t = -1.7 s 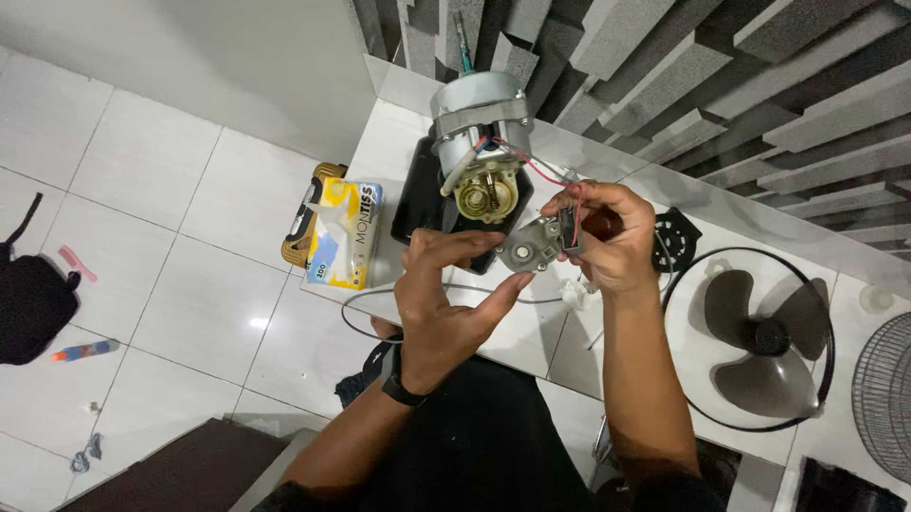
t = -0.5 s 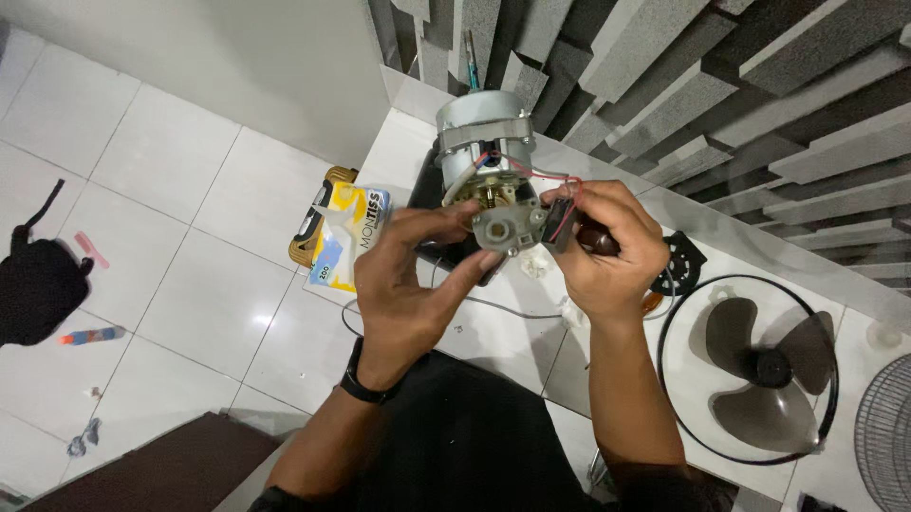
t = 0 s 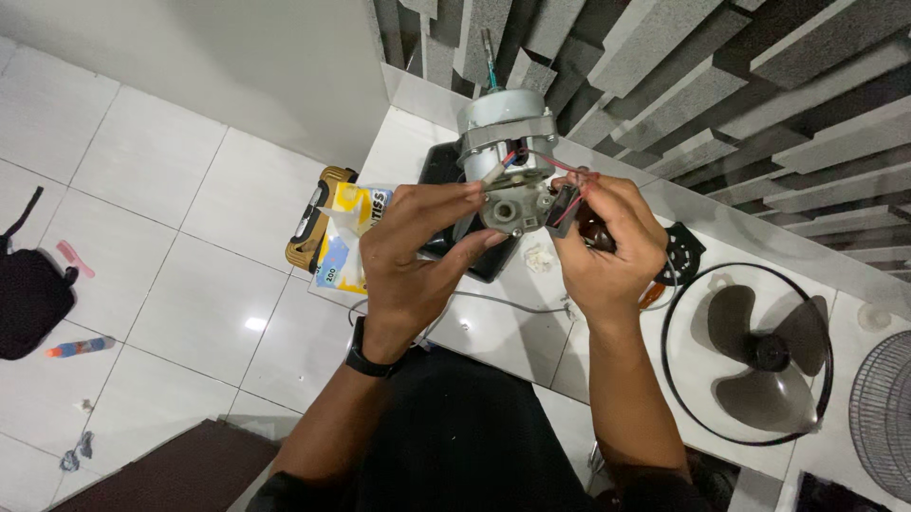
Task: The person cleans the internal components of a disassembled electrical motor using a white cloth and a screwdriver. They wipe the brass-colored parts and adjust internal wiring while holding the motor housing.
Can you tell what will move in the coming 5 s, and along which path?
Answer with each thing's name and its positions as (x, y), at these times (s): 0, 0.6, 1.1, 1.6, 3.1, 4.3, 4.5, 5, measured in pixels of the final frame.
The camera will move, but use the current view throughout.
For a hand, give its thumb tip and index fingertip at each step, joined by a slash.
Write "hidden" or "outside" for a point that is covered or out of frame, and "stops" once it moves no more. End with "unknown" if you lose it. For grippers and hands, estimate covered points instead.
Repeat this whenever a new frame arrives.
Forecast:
grey gearbox cover with black capacitor: (514, 209) (509, 209) (509, 209) (511, 209) (503, 200) (497, 205) stops
short brown-handled screwdriver: (598, 235) (586, 232) (583, 233) (584, 233) hidden (481, 179) stops
left hand: (498, 237)/(478, 198) (492, 239)/(473, 193) (493, 239)/(473, 196) (493, 236)/(474, 199) (493, 217)/(472, 194) (492, 230)/(462, 200) stops
right hand: (556, 197)/(576, 176) (549, 197)/(568, 177) (548, 200)/(564, 176) (550, 200)/(566, 177) (589, 247)/(598, 229) (479, 206)/(466, 160) stops

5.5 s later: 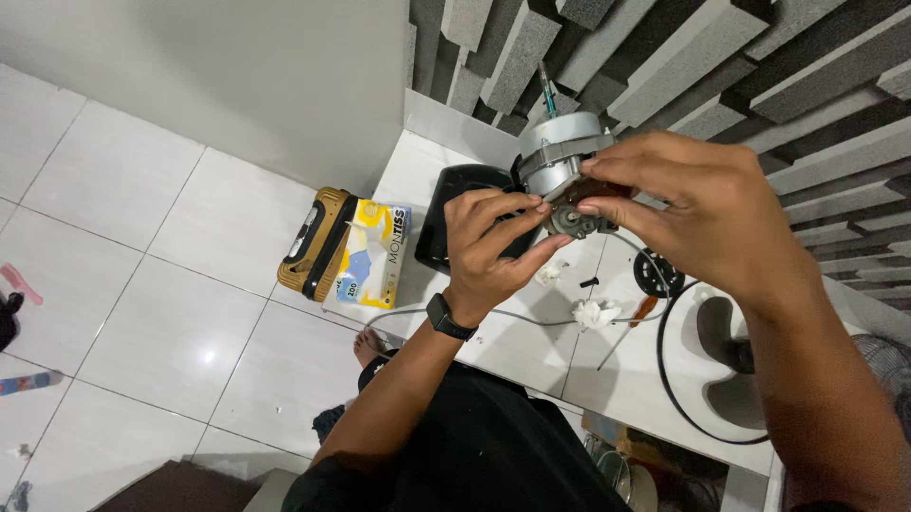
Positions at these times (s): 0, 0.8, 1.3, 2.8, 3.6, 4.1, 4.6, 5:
short brown-handled screwdriver: (592, 189) (581, 195) (574, 198) (569, 198) (582, 206) (591, 210) stops
left hand: (570, 242)/(548, 215) (567, 243)/(549, 220) (564, 242)/(546, 224) (560, 245)/(539, 224) (543, 229)/(542, 207) (551, 223)/(544, 210) stops
right hand: (586, 214)/(586, 172) (580, 221)/(579, 184) (583, 220)/(554, 166) (554, 219)/(584, 183) (573, 245)/(601, 199) (584, 246)/(595, 202) (576, 240)/(594, 191) (584, 234)/(618, 201)

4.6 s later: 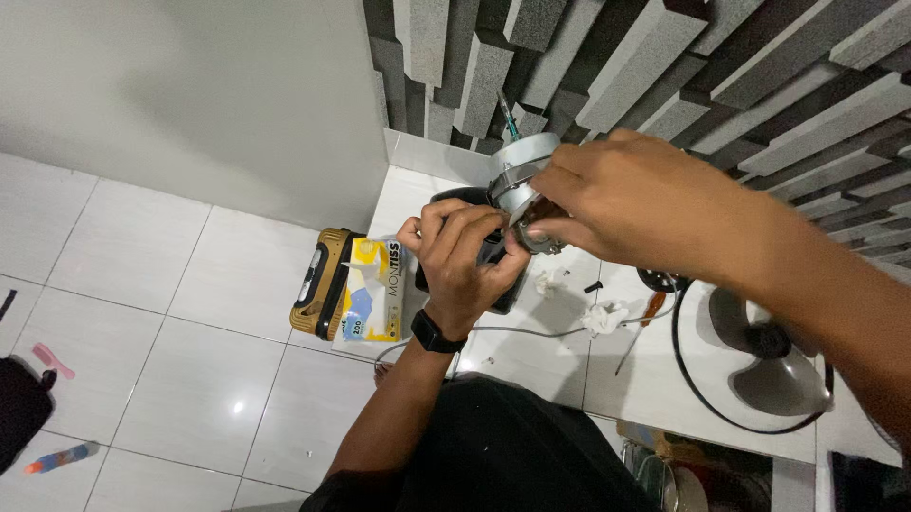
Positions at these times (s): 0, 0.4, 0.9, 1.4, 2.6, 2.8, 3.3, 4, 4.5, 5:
short brown-handled screwdriver: (542, 212) (548, 208) (584, 205) (593, 240) (584, 232) (583, 230) (569, 239) (564, 243) (610, 211) (699, 234)
left hand: (514, 231)/(500, 222) (515, 231)/(503, 224) (514, 233)/(505, 220) (537, 257)/(528, 245) (545, 258)/(526, 243) (552, 264)/(534, 248) (548, 260)/(536, 254) (547, 257)/(539, 251) (548, 260)/(537, 251) (543, 325)/(535, 308)
right hand: (534, 243)/(545, 195) (542, 236)/(571, 200) (572, 243)/(578, 204) (593, 277)/(584, 226) (565, 259)/(610, 224) (559, 254)/(563, 211) (554, 265)/(599, 230) (563, 271)/(578, 225) (592, 243)/(625, 218) (702, 240)/(703, 218)

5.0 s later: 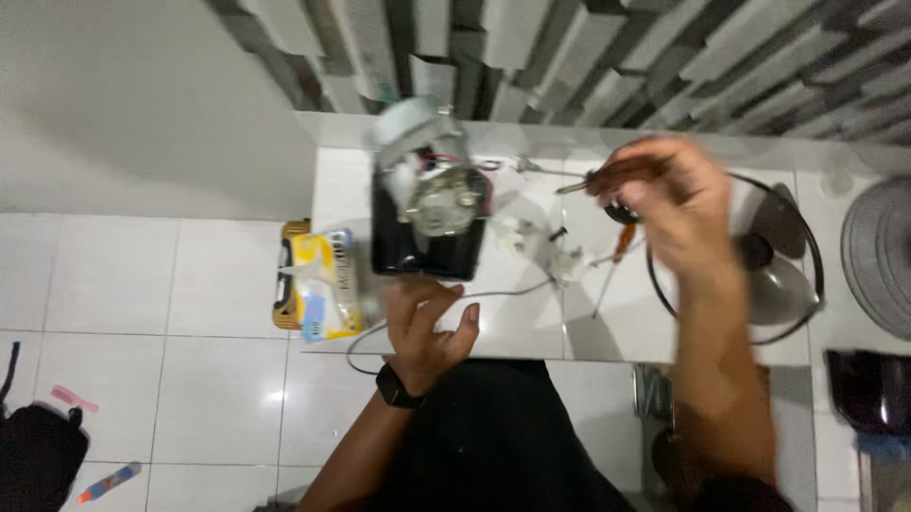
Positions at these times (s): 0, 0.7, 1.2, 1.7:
short brown-handled screwdriver: (618, 175) (633, 227) (629, 232) (625, 244)
left hand: (475, 299)/(460, 284) (541, 216)/(541, 212) (620, 208)/(616, 210) (602, 238)/(601, 222)
right hand: (622, 182)/(619, 157) (640, 235)/(642, 218) (615, 225)/(610, 224) (602, 237)/(597, 244)

